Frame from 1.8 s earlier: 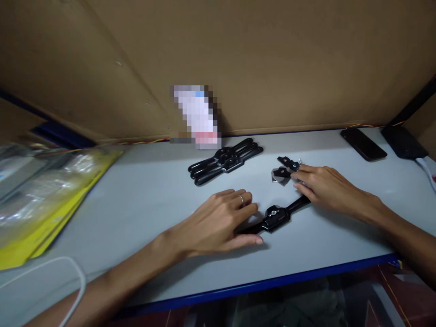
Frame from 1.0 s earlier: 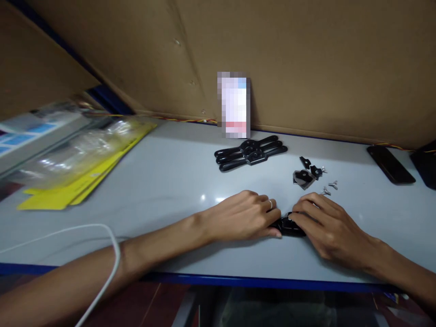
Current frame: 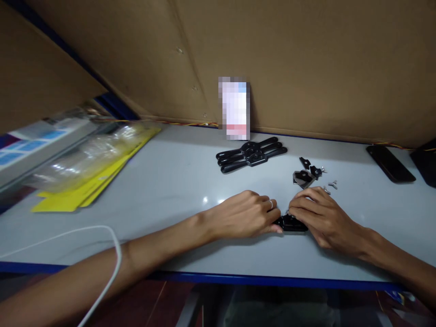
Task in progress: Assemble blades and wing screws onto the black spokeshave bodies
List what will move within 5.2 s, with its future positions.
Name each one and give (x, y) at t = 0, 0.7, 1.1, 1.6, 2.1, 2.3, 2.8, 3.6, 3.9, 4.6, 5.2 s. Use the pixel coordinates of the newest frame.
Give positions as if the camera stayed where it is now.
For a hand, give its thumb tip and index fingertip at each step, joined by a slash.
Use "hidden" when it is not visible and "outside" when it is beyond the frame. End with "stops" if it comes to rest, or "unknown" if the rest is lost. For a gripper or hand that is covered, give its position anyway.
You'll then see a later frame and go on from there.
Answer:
black cap plate: (292, 223) (292, 223) (292, 223) (292, 223) (292, 223) (292, 223) (292, 223) (292, 223) (292, 223) (293, 219) (316, 186)
silver wing screw: (289, 213) (295, 223) (296, 218) (295, 218) (294, 216) (294, 218) (293, 217) (295, 216) (294, 215) (295, 214) hidden
right hand: (307, 215)/(288, 217) (313, 217)/(287, 225) (316, 211)/(306, 221) (313, 221)/(306, 240) (309, 224)/(302, 241) (315, 214)/(304, 228) (311, 222)/(300, 235) (313, 217)/(300, 229) (307, 226)/(298, 240) (294, 218)/(293, 212) (309, 186)/(312, 189)

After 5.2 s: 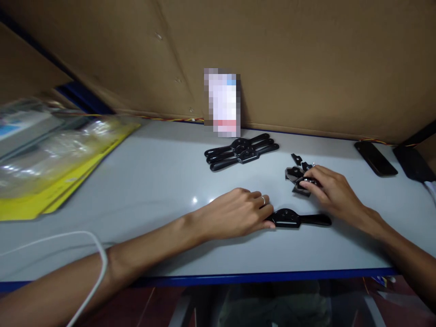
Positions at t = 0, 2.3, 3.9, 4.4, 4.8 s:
black spokeshave body: (287, 219) (257, 157) (255, 163) stops
black spokeshave body: (240, 144) (240, 144) (244, 146) (238, 138) (294, 221)
gray slotted steel blade: (301, 190) (312, 191) stops
left hand: (277, 226)/(260, 216) (244, 167)/(243, 156) (233, 150)/(231, 142) (226, 138)/(229, 135) (263, 192)/(271, 192)

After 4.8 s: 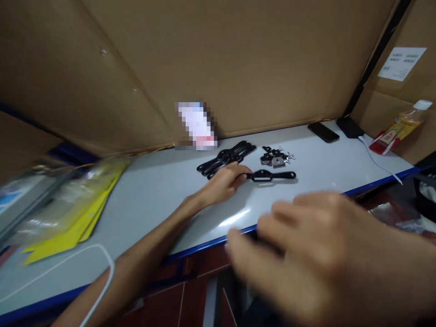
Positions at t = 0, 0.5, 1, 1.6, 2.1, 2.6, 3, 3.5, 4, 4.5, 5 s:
black spokeshave body: (262, 176) (270, 188) (271, 190) (264, 180) stops
gray slotted steel blade: (278, 163) (278, 163) (271, 166) (262, 170) (262, 179) (262, 177) stops
left hand: (244, 175)/(252, 174) (258, 191)/(260, 188) (258, 191)/(257, 193) (253, 184)/(248, 190) (253, 183)/(248, 189) (254, 185)/(250, 187) (254, 184)/(251, 187) (253, 183)/(250, 187) (253, 182)/(251, 187) (253, 184)/(251, 187) (253, 187)/(249, 187)
right hand: (266, 252)/(249, 248) (279, 166)/(277, 160) (275, 160)/(271, 165) (264, 167)/(270, 170) (264, 175)/(268, 179) (263, 174)/(268, 178) (271, 142)/(280, 152) (286, 141)/(285, 144) (268, 155)/(268, 151) (269, 157)/(268, 155) (266, 161)/(268, 164)

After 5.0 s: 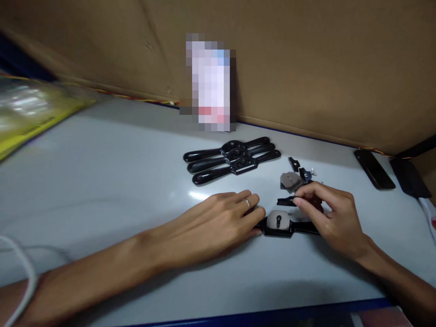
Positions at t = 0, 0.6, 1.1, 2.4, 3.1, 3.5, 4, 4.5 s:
black cap plate: (287, 201) (275, 222) stops
silver wing screw: hidden (323, 192) hidden (307, 206) (350, 156) (320, 173) (283, 215) (275, 214)
right hand: (296, 198)/(298, 205) (284, 217)/(284, 225) (313, 183)/(310, 191) (311, 208)/(301, 209) (352, 153)/(345, 137) (322, 171)/(315, 166) (283, 212)/(282, 217) (280, 215)/(276, 220)

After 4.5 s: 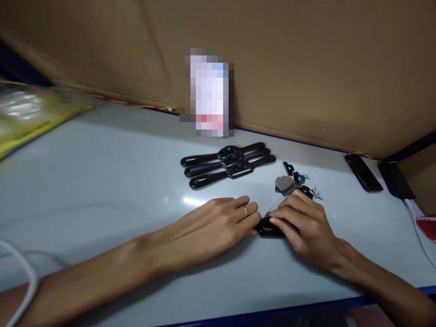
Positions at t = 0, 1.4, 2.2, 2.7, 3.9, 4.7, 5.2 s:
silver wing screw: (270, 216) (272, 214) (275, 211) (274, 229) (274, 219) stops
right hand: (275, 217)/(271, 222) (277, 208)/(281, 227) (278, 206)/(279, 219) (274, 234)/(272, 229) (273, 213)/(283, 223) (284, 206)/(290, 227) (284, 216)/(281, 226)

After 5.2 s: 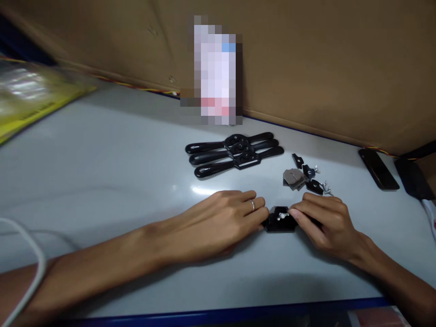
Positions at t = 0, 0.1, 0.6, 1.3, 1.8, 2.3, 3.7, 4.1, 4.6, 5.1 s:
left hand: (263, 222)/(256, 225) (262, 222)/(254, 227) (262, 222)/(254, 225) (261, 222)/(275, 208) (262, 223)/(271, 210) (263, 223)/(272, 211) (262, 224)/(258, 222) stops
right hand: (293, 211)/(289, 222) (292, 218)/(292, 231) (290, 215)/(284, 220) (300, 224)/(282, 212) (301, 226)/(285, 216) (302, 223)/(288, 212) (300, 227)/(279, 223) (299, 227)/(281, 227) (300, 226)/(279, 222) (299, 226)/(282, 225)

